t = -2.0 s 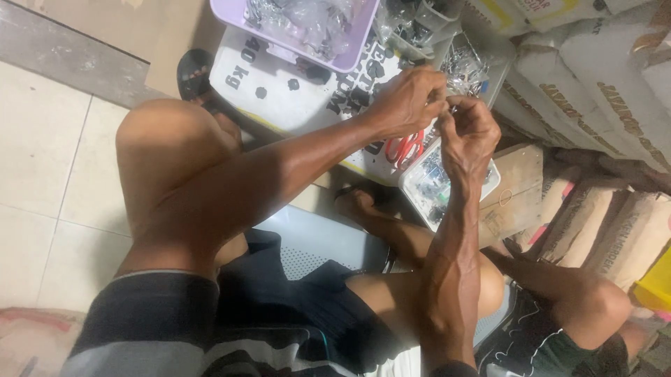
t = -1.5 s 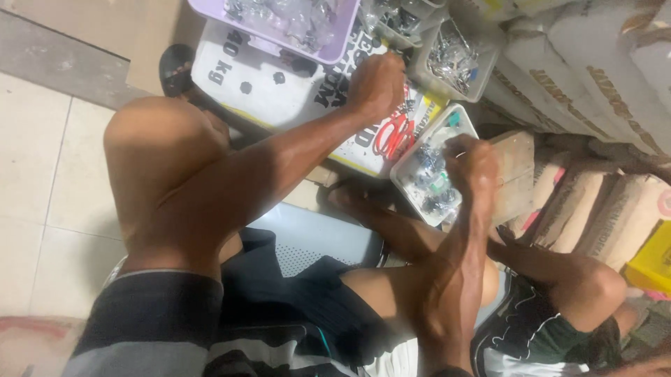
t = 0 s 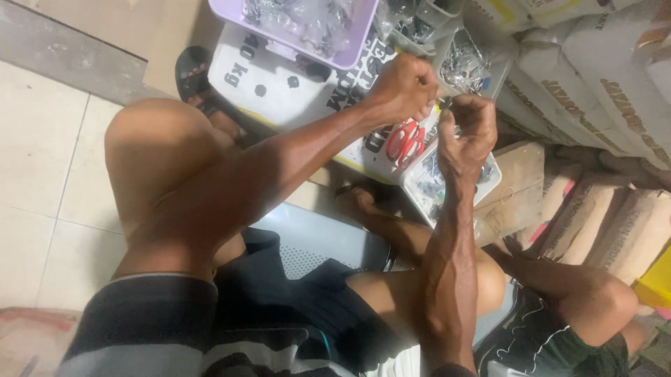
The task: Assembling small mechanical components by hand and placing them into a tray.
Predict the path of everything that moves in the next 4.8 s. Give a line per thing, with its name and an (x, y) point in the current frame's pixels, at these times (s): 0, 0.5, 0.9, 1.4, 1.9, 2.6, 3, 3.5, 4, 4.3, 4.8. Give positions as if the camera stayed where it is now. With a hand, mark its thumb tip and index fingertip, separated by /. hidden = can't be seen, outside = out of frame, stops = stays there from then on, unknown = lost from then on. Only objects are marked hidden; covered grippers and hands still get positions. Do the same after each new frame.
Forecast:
small metal screw: (445, 104) (425, 121) (450, 112) (449, 147) hidden hidden (434, 126) (468, 123) (471, 121) (467, 110) (454, 124)
left hand: (435, 87)/(436, 98) (427, 108)/(425, 115) (450, 111)/(440, 114) (443, 130)/(442, 132) (419, 91)/(413, 107) (436, 86)/(434, 100) (428, 116)/(427, 112) (457, 115)/(450, 121) (450, 109)/(449, 121) (461, 103)/(457, 110) (444, 105)/(445, 116)
right hand: (448, 111)/(453, 104) (426, 126)/(430, 120) (457, 113)/(460, 118) (448, 150)/(455, 150) (461, 177)/(460, 173) (417, 114)/(427, 110) (437, 134)/(433, 120) (481, 136)/(476, 121) (473, 133)/(476, 122) (466, 115)/(470, 111) (460, 125)/(460, 126)

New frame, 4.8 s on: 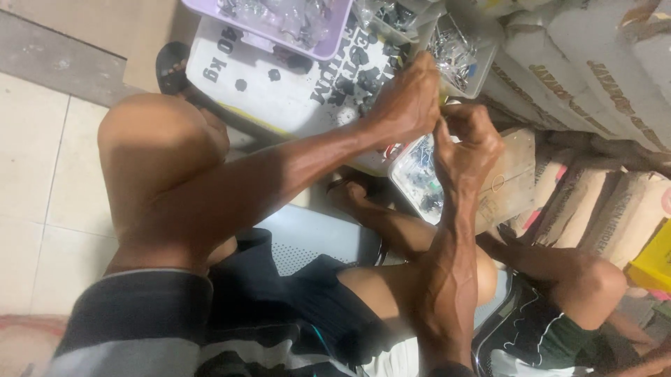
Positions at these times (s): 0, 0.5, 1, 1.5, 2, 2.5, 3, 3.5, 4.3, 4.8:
small metal screw: (440, 111) hidden hidden hidden (430, 99) (425, 105) (440, 101) (426, 97) (408, 90) (433, 107)
left hand: (430, 92)/(432, 103) (404, 68)/(420, 44) (442, 65)/(446, 70) (419, 52)/(415, 64) (405, 87)/(413, 95) (406, 107)/(412, 105) (434, 83)/(432, 94) (416, 57)/(416, 65) (393, 64)/(395, 80) (413, 90)/(417, 106)
right hand: (446, 112)/(446, 113) (467, 157)/(461, 160) (406, 99)/(406, 98) (387, 83)/(388, 85) (439, 106)/(438, 99) (421, 108)/(424, 104) (436, 103)/(443, 98) (443, 152)/(439, 148) (411, 94)/(404, 91) (439, 114)/(440, 106)

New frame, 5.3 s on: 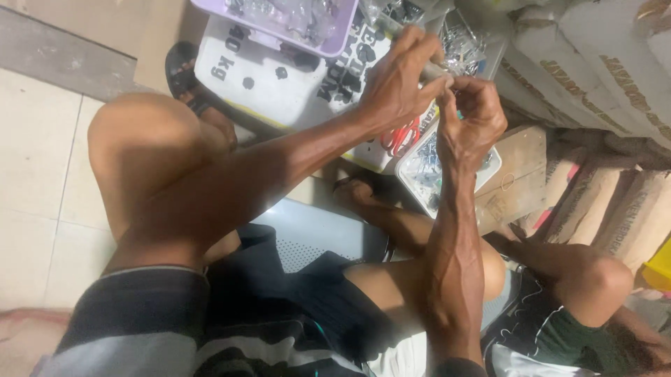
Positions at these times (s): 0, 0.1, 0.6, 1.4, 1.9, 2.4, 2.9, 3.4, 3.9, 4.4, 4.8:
small metal screw: (449, 81) (441, 94) (434, 122) hidden hidden hidden hidden hidden hidden hidden hidden
small metal screw: hidden hidden hidden hidden (484, 114) (455, 82) (457, 85) (432, 84) (434, 84) (431, 87) (429, 89)
left hand: (445, 80)/(438, 72) (437, 83)/(434, 89) (418, 78)/(420, 90) (431, 71)/(444, 75) (449, 70)/(457, 70) (442, 68)/(442, 68) (437, 68)/(437, 71) (423, 75)/(431, 84) (430, 76)/(432, 88) (427, 46)/(432, 48) (415, 61)/(418, 75)
right hand: (450, 87)/(451, 89) (447, 93)/(448, 91) (447, 130)/(445, 134) (430, 156)/(430, 153) (487, 125)/(483, 112) (474, 85)/(475, 85) (466, 94)/(466, 97) (434, 87)/(434, 91) (427, 89)/(435, 78) (409, 91)/(406, 86) (395, 84)/(395, 80)

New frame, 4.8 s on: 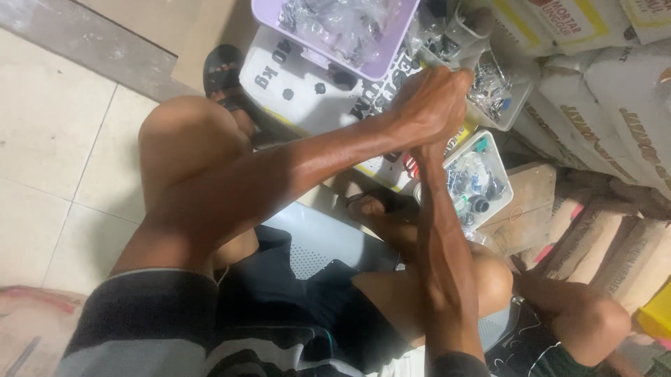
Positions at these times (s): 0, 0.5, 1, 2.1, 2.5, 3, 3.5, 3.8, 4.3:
small metal screw: (468, 117) (464, 119) (453, 119) hidden hidden hidden hidden hidden hidden
small metal screw: hidden hidden hidden hidden (491, 130) (477, 136) (479, 118) hidden hidden
left hand: (458, 89)/(457, 103) (454, 111)/(469, 77) (438, 117)/(447, 121) (465, 114)/(474, 113) (474, 112)/(478, 119) (477, 115)/(475, 132) (474, 107)/(474, 120) (452, 110)/(447, 113) (444, 120)/(479, 118)
right hand: (435, 108)/(437, 105) (461, 125)/(464, 126) (454, 125)/(456, 121) (460, 184)/(461, 193) (496, 146)/(485, 144) (484, 151)/(472, 151) (481, 121)/(483, 115) (433, 127)/(438, 129) (422, 128)/(420, 145)

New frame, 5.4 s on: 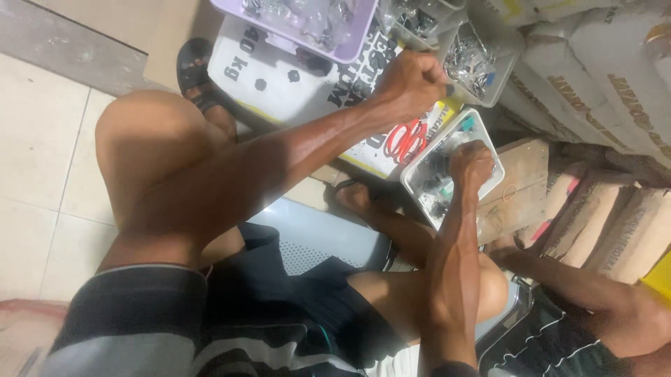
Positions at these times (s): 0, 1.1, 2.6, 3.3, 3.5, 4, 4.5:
left hand: (449, 89)/(442, 92) (451, 88)/(448, 102) (420, 81)/(425, 93) (448, 110)/(447, 117) (457, 101)/(450, 99) (437, 84)/(440, 85) (433, 96)/(440, 95)
right hand: (467, 148)/(459, 154) (446, 105)/(442, 111) (410, 92)/(409, 104) (479, 133)/(475, 133) (446, 147)/(446, 149) (464, 144)/(459, 143) (473, 111)/(473, 112)

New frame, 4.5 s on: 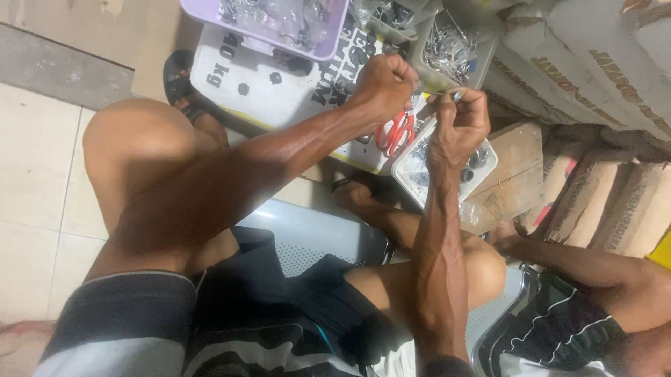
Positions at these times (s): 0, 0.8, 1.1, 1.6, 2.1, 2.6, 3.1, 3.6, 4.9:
small metal screw: (445, 96) (421, 89) (412, 91) (410, 86) (408, 82) hidden hidden hidden hidden
left hand: (410, 86)/(416, 84) (411, 74)/(419, 80) (395, 81)/(408, 82) (398, 65)/(402, 70) (406, 79)/(407, 86) (423, 93)/(429, 101) (426, 78)/(428, 80) (407, 82)/(410, 84) (405, 63)/(412, 57)
right hand: (448, 97)/(447, 97) (414, 98)/(428, 70) (411, 101)/(410, 91) (386, 100)/(389, 97) (399, 85)/(398, 89) (447, 135)/(439, 133) (414, 152)/(416, 154) (454, 132)/(448, 138) (399, 98)/(403, 83)

